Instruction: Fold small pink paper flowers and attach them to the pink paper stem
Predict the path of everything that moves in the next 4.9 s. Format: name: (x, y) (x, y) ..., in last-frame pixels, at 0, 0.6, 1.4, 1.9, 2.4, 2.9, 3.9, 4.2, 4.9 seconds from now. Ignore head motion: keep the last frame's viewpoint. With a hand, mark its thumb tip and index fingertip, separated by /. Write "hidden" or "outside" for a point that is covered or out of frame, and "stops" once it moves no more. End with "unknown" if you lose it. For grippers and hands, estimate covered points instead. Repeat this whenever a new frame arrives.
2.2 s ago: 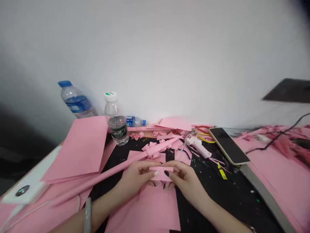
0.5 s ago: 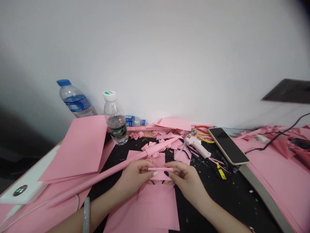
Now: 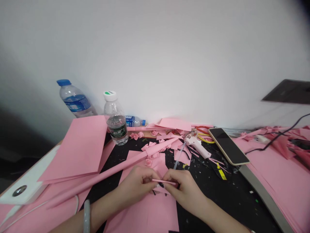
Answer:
small pink paper square: (163, 183) (163, 183) (161, 183) (161, 175) (163, 176) (162, 170) (162, 168) (162, 169) (162, 162)
left hand: (156, 185)/(163, 189) (160, 181)/(161, 185) (158, 177)/(158, 183) (153, 167)/(146, 177) (162, 184)/(164, 168) (160, 177)/(161, 163) (159, 168)/(157, 176) (151, 165)/(155, 161) (154, 164)/(154, 158)
right hand: (164, 182)/(165, 190) (164, 176)/(174, 187) (166, 177)/(166, 186) (169, 170)/(173, 179) (166, 168)/(167, 169) (164, 178)/(165, 164) (169, 167)/(166, 164) (173, 165)/(168, 163) (171, 162)/(167, 169)

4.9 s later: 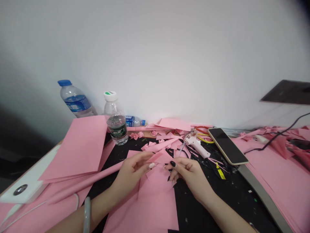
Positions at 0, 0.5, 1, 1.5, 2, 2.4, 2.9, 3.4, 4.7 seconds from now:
small pink paper square: (162, 162) (162, 166) (162, 169) (159, 169) (161, 165) (161, 161) (162, 169) (164, 170) (160, 154)
left hand: (154, 163)/(154, 158) (155, 165)/(156, 165) (152, 168)/(156, 167) (156, 165)/(159, 163) (151, 161)/(156, 157) (154, 162)/(154, 166) (157, 171)/(156, 181) (161, 167)/(156, 174) (156, 157)/(152, 147)
right hand: (171, 161)/(167, 168) (167, 171)/(166, 171) (162, 175)/(161, 174) (167, 169)/(163, 168) (174, 167)/(167, 159) (171, 162)/(169, 169) (168, 168)/(169, 176) (168, 167)/(172, 184) (173, 160)/(171, 151)

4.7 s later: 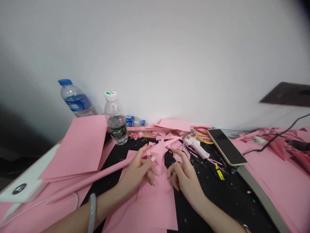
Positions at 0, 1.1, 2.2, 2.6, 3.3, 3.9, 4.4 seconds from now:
small pink paper square: (160, 154) (163, 159) (163, 164) (163, 162) (163, 162) (163, 164) (162, 160)
left hand: (155, 157)/(152, 147) (161, 160)/(163, 159) (152, 166)/(155, 167) (155, 166)/(155, 169) (160, 162)/(158, 168) (155, 159)/(154, 177) (158, 161)/(157, 173)
right hand: (172, 160)/(171, 151) (170, 162)/(169, 155) (174, 174)/(166, 161) (169, 165)/(167, 157) (169, 164)/(172, 176) (161, 175)/(166, 176) (167, 163)/(166, 175)

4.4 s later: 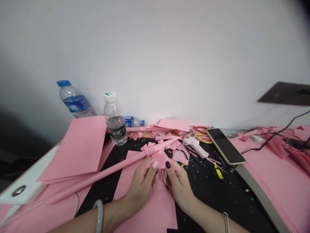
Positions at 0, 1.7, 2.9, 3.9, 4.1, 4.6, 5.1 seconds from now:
small pink paper square: (161, 160) (166, 155) (163, 156) (163, 158) (164, 159) (165, 158) (164, 154)
left hand: (158, 161)/(157, 173) (165, 155)/(166, 165) unknown
right hand: (167, 163)/(166, 175) (171, 157)/(167, 164) (166, 160)/(162, 166) (166, 160)/(158, 166) (163, 161)/(159, 168) (165, 162)/(161, 167) (164, 156)/(166, 165)

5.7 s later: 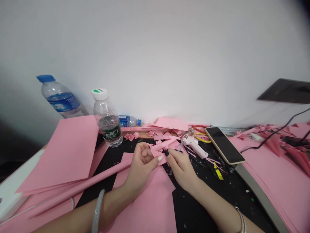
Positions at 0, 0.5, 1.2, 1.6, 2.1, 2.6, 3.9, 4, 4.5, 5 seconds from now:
small pink paper square: (160, 157) (161, 159) (170, 163) (169, 161) (169, 162) (169, 164) (166, 167) (166, 167) (169, 171) (170, 169)
left hand: (162, 155)/(151, 149) (166, 159)/(159, 149) (170, 168)/(167, 171) (165, 165)/(167, 170) (165, 168)/(166, 173) (169, 168)/(164, 175) (167, 168)/(167, 178) (167, 167)/(167, 178) (166, 170)/(168, 182) (168, 168)/(167, 179)
right hand: (167, 153)/(172, 165) (167, 155)/(172, 165) (172, 160)/(177, 171) (174, 161)/(177, 171) (174, 161)/(179, 171) (171, 162)/(178, 172) (169, 163)/(175, 172) (170, 163)/(177, 173) (170, 164)/(177, 174) (170, 162)/(175, 170)

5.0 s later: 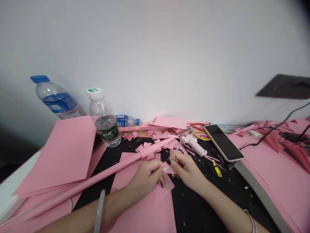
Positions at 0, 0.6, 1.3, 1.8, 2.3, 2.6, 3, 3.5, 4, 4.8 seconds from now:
small pink paper square: (168, 168) (168, 165) (168, 168) (167, 167) (168, 168) (166, 168) (166, 169) (167, 161) (165, 159) (166, 163)
left hand: (167, 167)/(165, 177) (166, 160)/(163, 172) (171, 161)/(172, 171) (171, 168)/(166, 171) (171, 166)/(166, 171) (172, 171)/(165, 173) (171, 171)/(168, 173) (168, 164)/(166, 161) (164, 159)/(164, 152) (166, 165)/(163, 177)
right hand: (168, 161)/(174, 168) (171, 163)/(170, 160) (168, 168)/(174, 169) (168, 163)/(176, 167) (168, 162)/(176, 166) (167, 163)/(174, 164) (170, 162)/(180, 169) (169, 155)/(178, 167) (169, 155)/(174, 170) (169, 159)/(169, 158)

